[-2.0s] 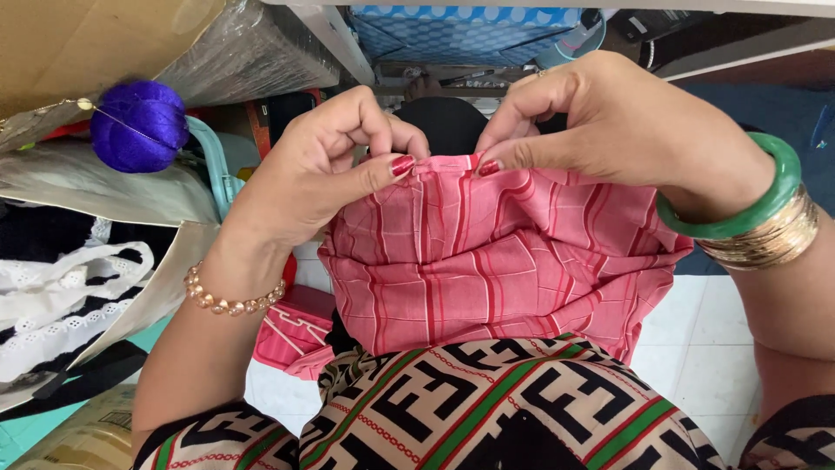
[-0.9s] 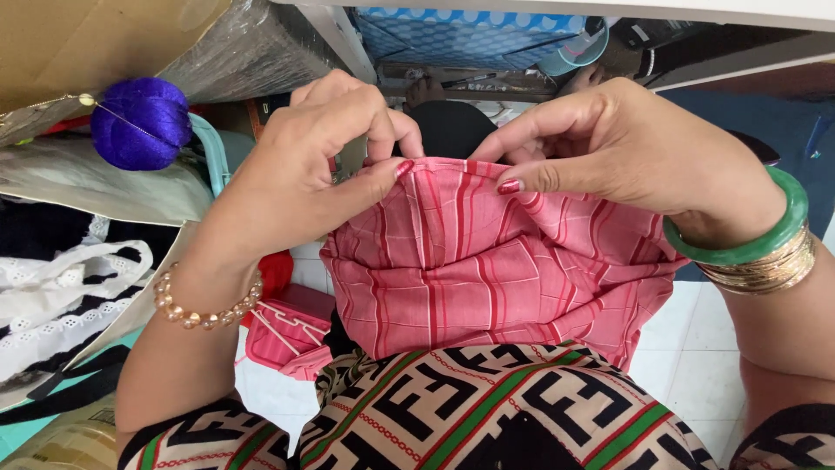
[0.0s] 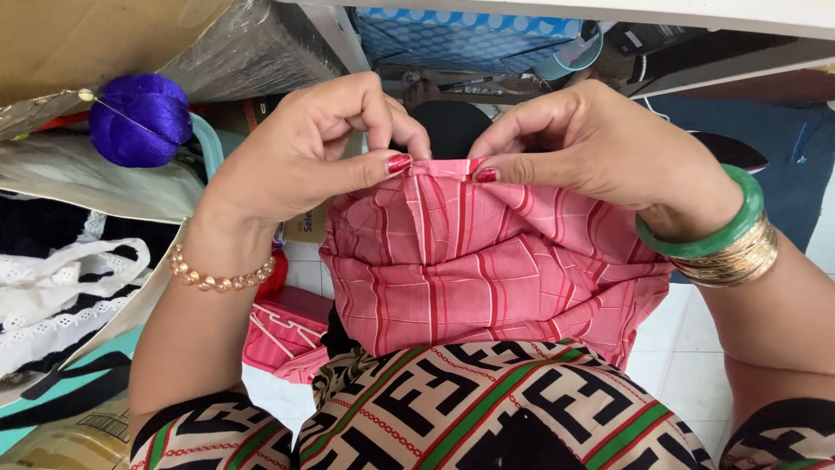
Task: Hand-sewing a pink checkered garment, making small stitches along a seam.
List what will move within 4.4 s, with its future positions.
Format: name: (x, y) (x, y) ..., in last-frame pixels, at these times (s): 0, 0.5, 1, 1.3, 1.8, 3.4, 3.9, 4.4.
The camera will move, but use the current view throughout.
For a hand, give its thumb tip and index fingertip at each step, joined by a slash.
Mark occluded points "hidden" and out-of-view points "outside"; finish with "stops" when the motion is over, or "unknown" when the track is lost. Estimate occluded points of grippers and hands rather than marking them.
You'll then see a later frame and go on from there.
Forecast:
pink checkered garment: (491, 262) (488, 258) (490, 253) (494, 254) (489, 254) (515, 284) (514, 283) (510, 298)
left hand: (400, 158)/(369, 155) (409, 150)/(378, 149) (424, 156)/(420, 169) (431, 162)/(412, 181) (430, 167)/(403, 178) unknown
right hand: (486, 172)/(469, 171) (501, 160)/(492, 164) (492, 161)/(491, 159) (504, 158)/(497, 154) (491, 164)/(476, 163) (518, 181)/(541, 187) (525, 177)/(543, 179) (514, 209)/(538, 213)

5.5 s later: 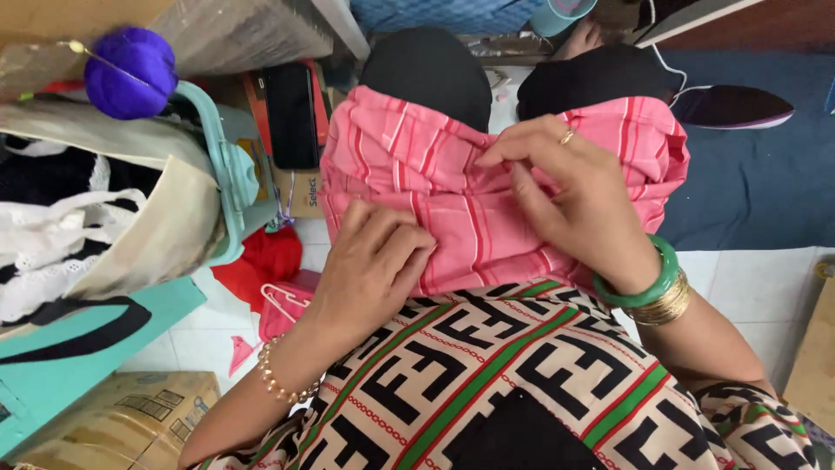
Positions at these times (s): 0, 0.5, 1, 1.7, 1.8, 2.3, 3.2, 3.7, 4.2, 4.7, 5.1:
pink checkered garment: (493, 202) (498, 199) (491, 196) (493, 220) (493, 217) (499, 199) (507, 192) (508, 190) (511, 189) (508, 188) (504, 190)
thin sewing needle: hidden hidden (434, 230) (417, 247) stops
left hand: (432, 243)/(425, 243) (366, 250)/(399, 224) (424, 247)/(420, 236) (384, 115)/(392, 98) (384, 114)/(383, 108) (357, 112)/(353, 86) (426, 75)/(425, 69) (418, 71)/(420, 61) (407, 72)/(417, 65) (388, 77)/(410, 77) (388, 87)/(408, 86)
right hand: (512, 164)/(484, 163) (456, 240)/(462, 225) (452, 250)/(456, 235) (456, 135)/(464, 125) (455, 133)/(465, 125) (475, 65)/(486, 48) (453, 90)/(451, 82) (453, 74)/(454, 70) (456, 68)/(459, 73) (457, 75)/(457, 70) (454, 80)/(453, 86)

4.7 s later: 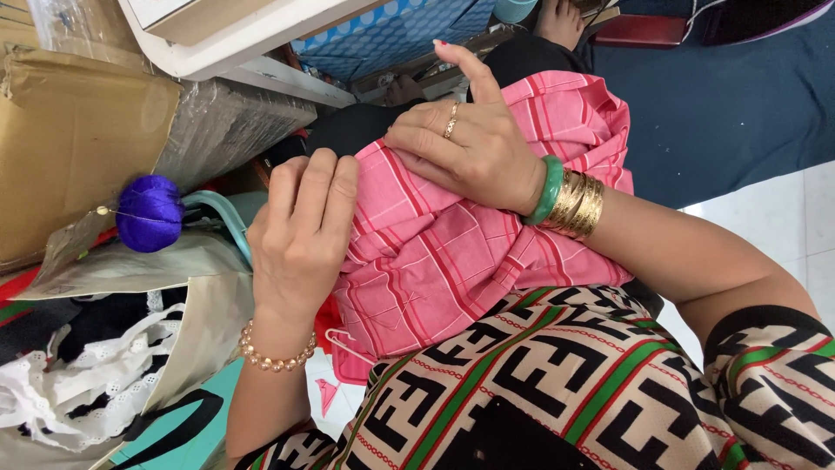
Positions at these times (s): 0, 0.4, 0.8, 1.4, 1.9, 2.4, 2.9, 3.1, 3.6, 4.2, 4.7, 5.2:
pink checkered garment: (466, 231) (465, 232) (464, 231) (457, 234) (445, 229) (447, 226) (443, 236) (444, 235) (443, 233) (445, 232) (439, 232) (438, 232)
thin sewing needle: (381, 311) (381, 311) (381, 311) (381, 311) (381, 311) (353, 260) (319, 198) (334, 190) (335, 189) (332, 189) (322, 186) (322, 186)
left hand: (325, 170)/(346, 161) (329, 177)/(349, 167) (331, 193)/(328, 167) (323, 188)/(334, 172) (384, 286)/(374, 281) (346, 316)/(343, 330) (335, 190)/(330, 210) (343, 196)/(328, 215) (349, 191)/(338, 217) (344, 196)/(333, 223) (335, 203)/(318, 217) (334, 207)/(321, 220)
right hand: (390, 142)/(391, 135) (393, 143)/(394, 148) (384, 147)/(397, 142) (401, 147)/(372, 148) (405, 130)/(374, 132) (407, 128)/(376, 127) (442, 147)/(411, 143) (442, 148)/(413, 156) (436, 157)/(405, 156) (422, 156)/(410, 157) (419, 150)/(412, 153) (416, 152)/(411, 159)

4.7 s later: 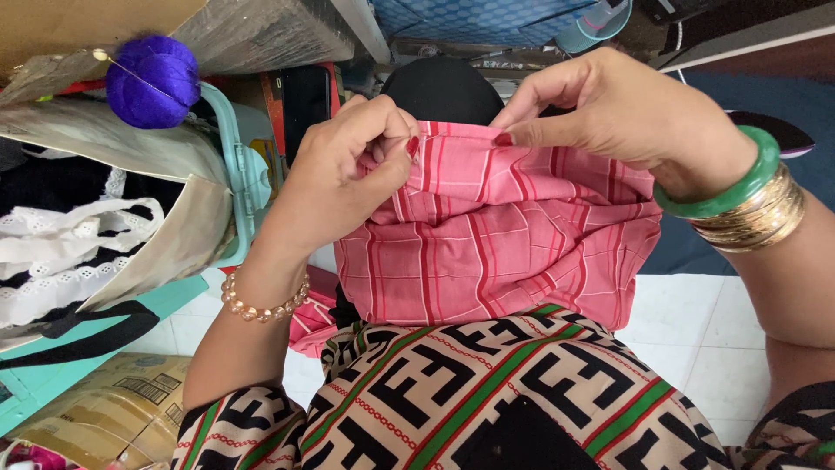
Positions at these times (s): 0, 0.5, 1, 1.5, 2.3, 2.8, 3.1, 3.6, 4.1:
pink checkered garment: (492, 227) (495, 226) (496, 227) (508, 233) (518, 234) stops
thin sewing needle: (431, 137) (433, 138) (440, 146) (447, 153) (451, 150) (459, 145) (472, 142) (459, 166) hidden
left hand: (396, 157)/(380, 166) (395, 162)/(384, 170) (412, 146)/(398, 169) (415, 164)/(395, 171) (434, 152)/(408, 169) (430, 153)/(410, 167) (457, 151)/(426, 165) (442, 169)/(418, 183) (448, 169)/(416, 186)
right hand: (500, 137)/(489, 138) (503, 139)/(491, 143) (497, 160)/(480, 158) (517, 137)/(500, 136) (521, 136)/(504, 138) (515, 151)/(500, 149) (522, 148)/(506, 144) (518, 145)/(499, 148) (504, 146)/(487, 147)

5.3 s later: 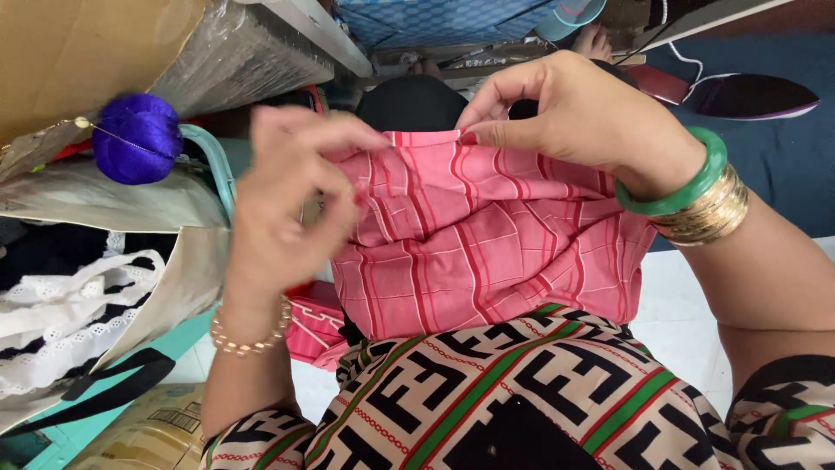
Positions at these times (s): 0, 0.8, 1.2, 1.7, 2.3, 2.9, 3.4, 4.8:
pink checkered garment: (488, 238) (503, 229) (506, 226) (506, 226) (506, 227) (460, 237) (466, 235) (470, 231)
left hand: (359, 188)/(348, 216) (395, 169)/(396, 207) (400, 178)/(384, 210) (393, 184)/(369, 215) (376, 181)/(359, 206) (377, 159)/(347, 173) (375, 170)/(353, 183) (374, 162)/(353, 172)
right hand: (468, 135)/(463, 136) (462, 133)/(459, 117) (451, 119)/(456, 117) (468, 109)/(466, 123) (451, 129)/(460, 130) (472, 146)/(457, 136) (491, 145)/(451, 136) (491, 126)/(457, 127)

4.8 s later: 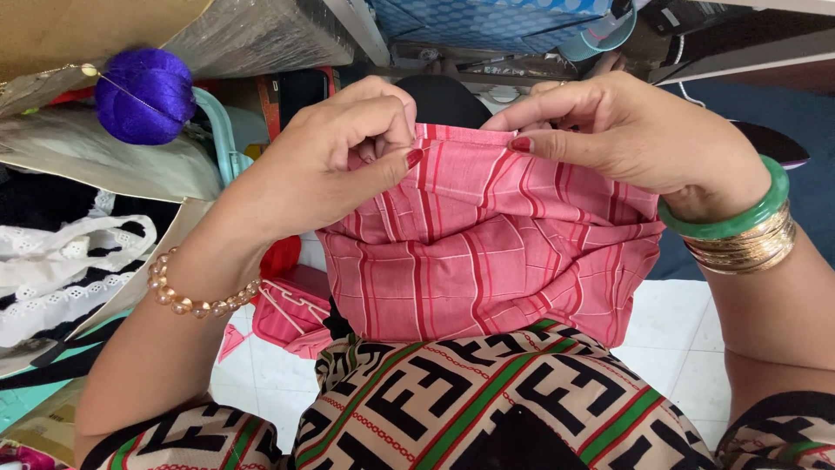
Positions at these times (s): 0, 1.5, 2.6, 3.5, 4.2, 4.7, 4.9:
pink checkered garment: (485, 243) (518, 252) (522, 250) (524, 258) stops
thin sewing needle: hidden hidden (460, 181) (489, 162) hidden hidden hidden
left hand: (399, 160)/(379, 169) (431, 180)/(397, 192) (446, 179)/(409, 195) (472, 160)/(448, 186) (440, 189)/(424, 201) (480, 197)/(440, 216) (472, 189)/(427, 211)
right hand: (521, 141)/(484, 136) (505, 155)/(475, 153) (523, 148)/(500, 149) (540, 192)/(510, 188) (572, 147)/(549, 148) (506, 160)/(483, 164) (515, 154)/(493, 157)

